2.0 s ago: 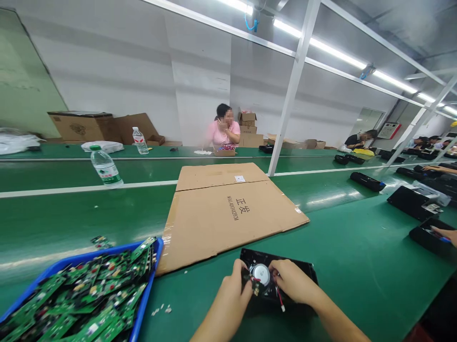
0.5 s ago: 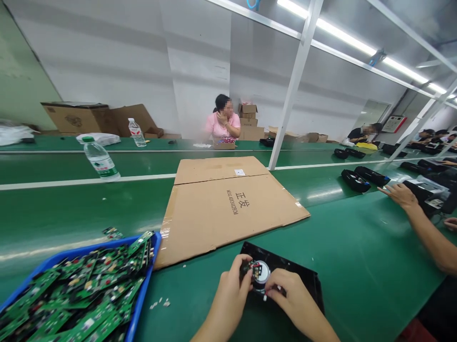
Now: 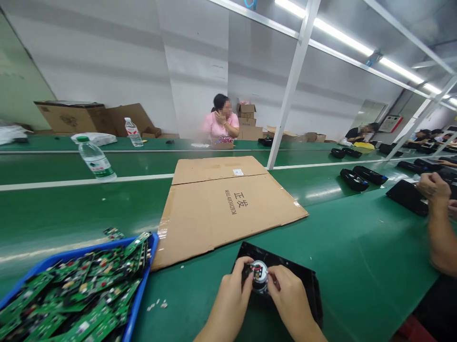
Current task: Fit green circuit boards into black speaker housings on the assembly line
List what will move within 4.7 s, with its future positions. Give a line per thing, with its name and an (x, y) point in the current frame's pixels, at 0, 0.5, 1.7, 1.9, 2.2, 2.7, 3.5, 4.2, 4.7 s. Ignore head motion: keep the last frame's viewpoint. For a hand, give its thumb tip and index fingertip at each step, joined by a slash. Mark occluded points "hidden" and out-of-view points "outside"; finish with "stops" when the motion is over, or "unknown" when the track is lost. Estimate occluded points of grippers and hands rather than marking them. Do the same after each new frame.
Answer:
left hand: (252, 271)/(255, 265) (250, 273)/(258, 265) (253, 280)/(263, 274) (255, 278)/(264, 274) (254, 275)/(261, 270) (252, 272)/(255, 264) (253, 277)/(258, 263) (254, 278)/(264, 273) (256, 278)/(264, 278)
right hand: (271, 270)/(266, 277) (267, 274)/(261, 280) (268, 273)/(257, 269) (269, 278)/(260, 279) (271, 277)/(263, 270) (270, 278)/(268, 286) (266, 279)/(266, 292) (271, 272)/(268, 281) (268, 278)/(258, 278)

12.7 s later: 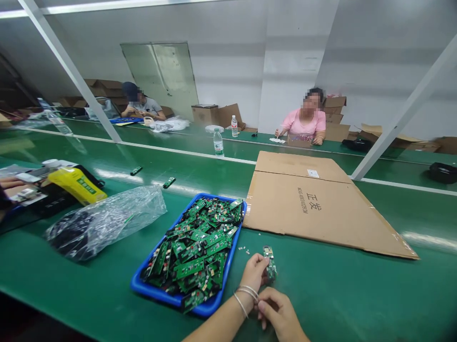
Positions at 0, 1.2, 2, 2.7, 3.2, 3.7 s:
left hand: (272, 253)/(263, 265) (277, 259)/(267, 270) (271, 253)/(264, 267) (208, 232)/(212, 234) (241, 277)/(247, 269) (273, 270)/(276, 269)
right hand: (257, 303)/(252, 309) (247, 338)/(254, 341) (252, 321)/(249, 328) (245, 332)/(236, 322) (244, 323)/(242, 317) (275, 272)/(265, 271)

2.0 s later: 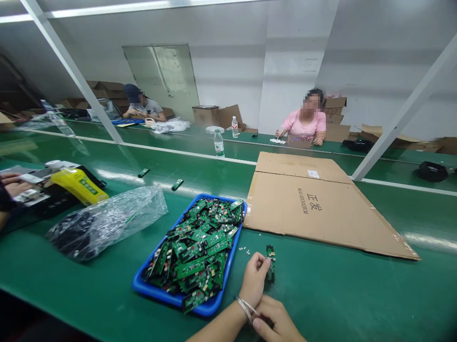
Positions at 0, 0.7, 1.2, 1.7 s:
left hand: (272, 253)/(265, 267) (209, 232)/(212, 234) (241, 277)/(248, 270) (273, 270)/(277, 269)
right hand: (253, 322)/(249, 329) (246, 333)/(236, 322) (244, 323)/(242, 317) (276, 273)/(266, 272)

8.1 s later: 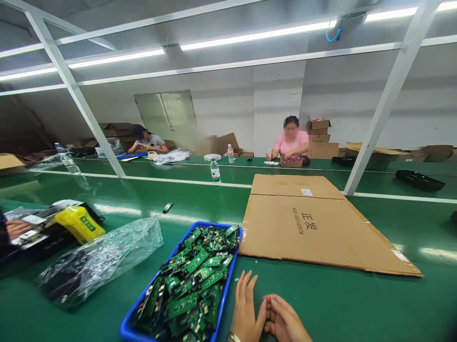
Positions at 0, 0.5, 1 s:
left hand: (258, 299)/(256, 277) (252, 296)/(247, 274) (273, 282)/(267, 268)

